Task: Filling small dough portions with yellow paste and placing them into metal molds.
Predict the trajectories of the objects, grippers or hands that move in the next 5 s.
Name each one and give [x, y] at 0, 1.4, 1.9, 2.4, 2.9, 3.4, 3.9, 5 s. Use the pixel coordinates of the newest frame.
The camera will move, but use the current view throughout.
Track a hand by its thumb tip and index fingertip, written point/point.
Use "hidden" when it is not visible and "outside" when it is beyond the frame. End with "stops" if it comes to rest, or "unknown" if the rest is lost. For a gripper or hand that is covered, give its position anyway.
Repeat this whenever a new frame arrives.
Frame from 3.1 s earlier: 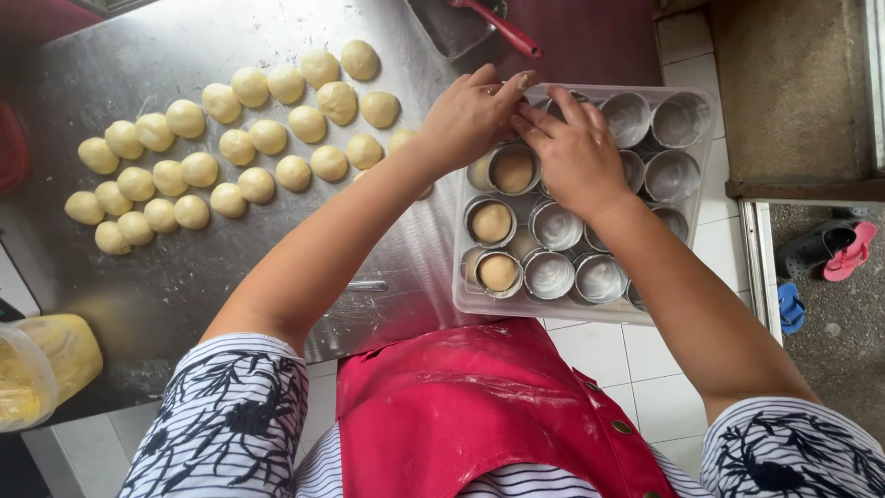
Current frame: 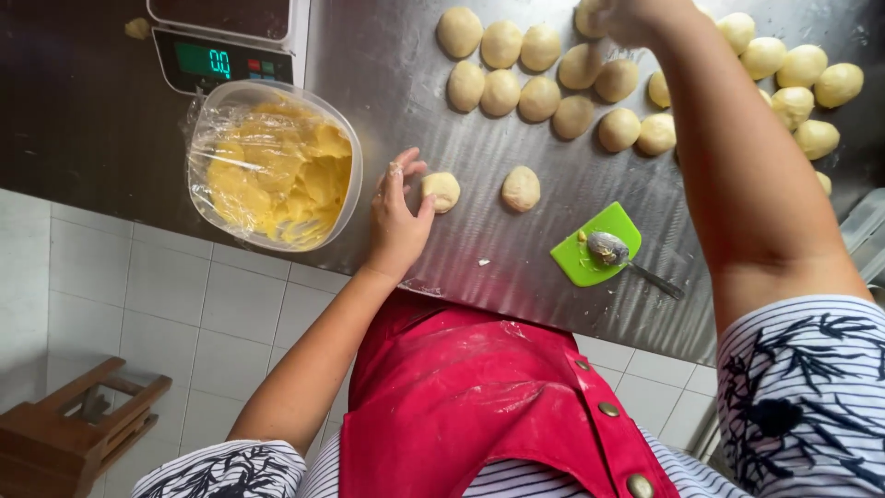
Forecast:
dough portion with yellow filling: [441, 191] [456, 179] [456, 179] [459, 184] [460, 170] [456, 172] [462, 158] [457, 200]
small dough ball: [593, 17] [591, 182] stops
small dough ball: hidden [636, 40] [502, 149] stops
left hand: [434, 201]/[418, 151] [446, 212]/[437, 171] [442, 222]/[437, 176] [454, 227]/[441, 170] [459, 227]/[442, 172] [448, 254]/[440, 202] [466, 208]/[446, 155] [462, 249]/[459, 200]
right hand: [600, 15]/[611, 17] [626, 27]/[644, 11] [481, 217]/[474, 172] [464, 233]/[470, 172] [458, 250]/[463, 186] [477, 241]/[478, 189] [468, 219]/[477, 159] [480, 254]/[481, 205]

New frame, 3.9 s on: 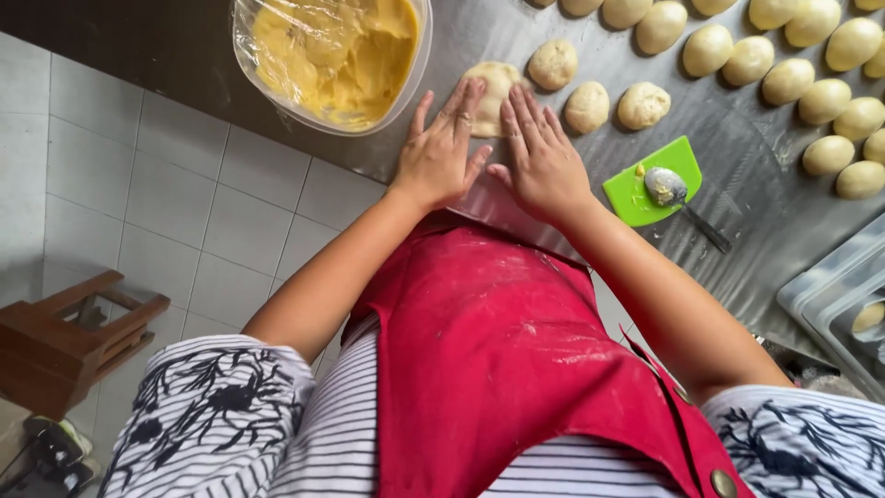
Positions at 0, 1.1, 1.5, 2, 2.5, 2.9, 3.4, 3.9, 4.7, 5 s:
dough portion with yellow filling: [491, 97] [479, 145] [479, 145] [479, 145] [479, 145] [479, 145] [479, 145] [479, 145] [497, 132] [497, 133]
metal spoon: [682, 203] [682, 203] [660, 212] [644, 194] [264, 125] [305, 129] hidden hidden [531, 161] [584, 153]
left hand: [488, 155]/[475, 90] [477, 200]/[481, 145] [448, 183]/[440, 127] [377, 212]/[324, 187] [363, 197]/[268, 157] [374, 199]/[273, 154] [373, 197]/[269, 153] [370, 192]/[266, 151] [505, 208]/[509, 140] [504, 211]/[508, 139]
right hand: [489, 167]/[508, 100] [497, 207]/[505, 153] [678, 236]/[693, 214] [688, 203]/[682, 197] [396, 88]/[417, 100] [415, 86]/[424, 86] unknown

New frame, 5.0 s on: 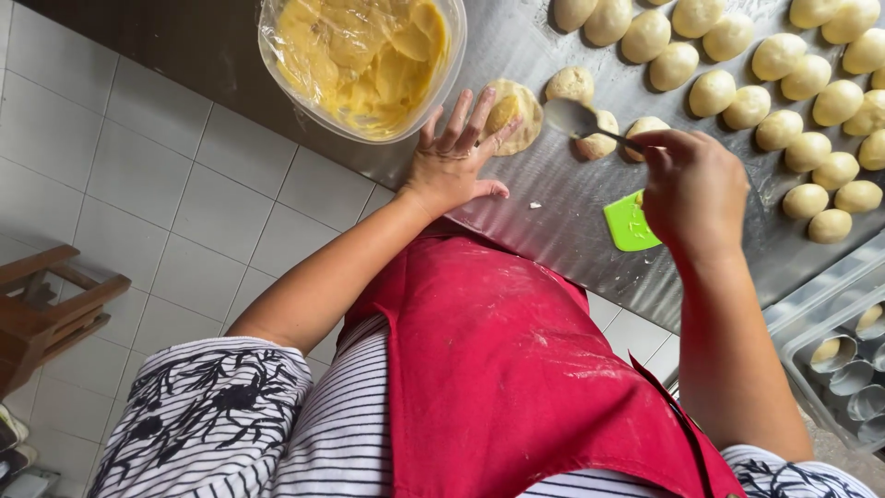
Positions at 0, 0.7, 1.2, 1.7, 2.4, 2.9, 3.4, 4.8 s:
metal spoon: [602, 131] [658, 218] [663, 230] stops
left hand: [507, 195]/[519, 121] [473, 107]/[486, 55] [478, 111]/[457, 39] [495, 115]/[463, 60] [503, 86]/[525, 15] [510, 104]/[542, 47] [507, 115]/[526, 51] [511, 127]/[523, 74]
right hand: [641, 153]/[632, 145] [684, 236]/[685, 229] [517, 129]/[534, 121] [528, 119]/[535, 113] [522, 127]/[541, 113] [511, 118]/[540, 101] [518, 118]/[544, 98] [515, 126]/[523, 110]

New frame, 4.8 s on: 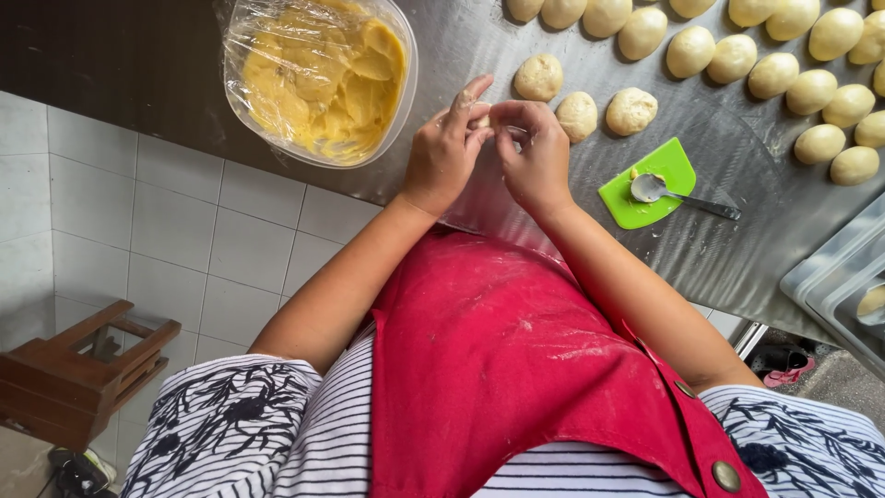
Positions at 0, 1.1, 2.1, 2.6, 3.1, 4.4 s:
dough portion with yellow filling: [483, 122] [481, 126] [486, 133] [529, 164] [622, 213] [793, 248]
left hand: [488, 129]/[486, 77] [483, 132]/[483, 55] [485, 126]/[479, 73] [507, 151]/[498, 105] [608, 201]/[608, 118] [786, 238]/[788, 163]
right hand: [493, 126]/[498, 109] [496, 128]/[505, 87] [490, 136]/[496, 119] [530, 187]/[541, 158] [639, 222]/[650, 217] [824, 259]/[847, 252]

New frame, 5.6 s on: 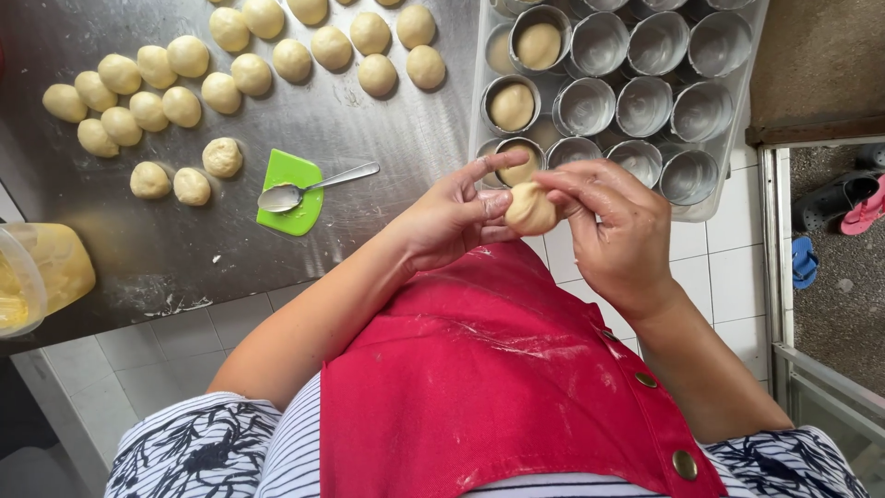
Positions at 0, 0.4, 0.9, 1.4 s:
dough portion with yellow filling: [531, 208] [518, 197] [509, 201] [511, 205]
left hand: [505, 195]/[521, 156] [497, 187]/[510, 148] [486, 183]/[500, 139] [492, 195]/[518, 141]
right hand: [549, 196]/[541, 169] [532, 206]/[534, 177] [526, 229]/[522, 206] [513, 224]/[527, 206]

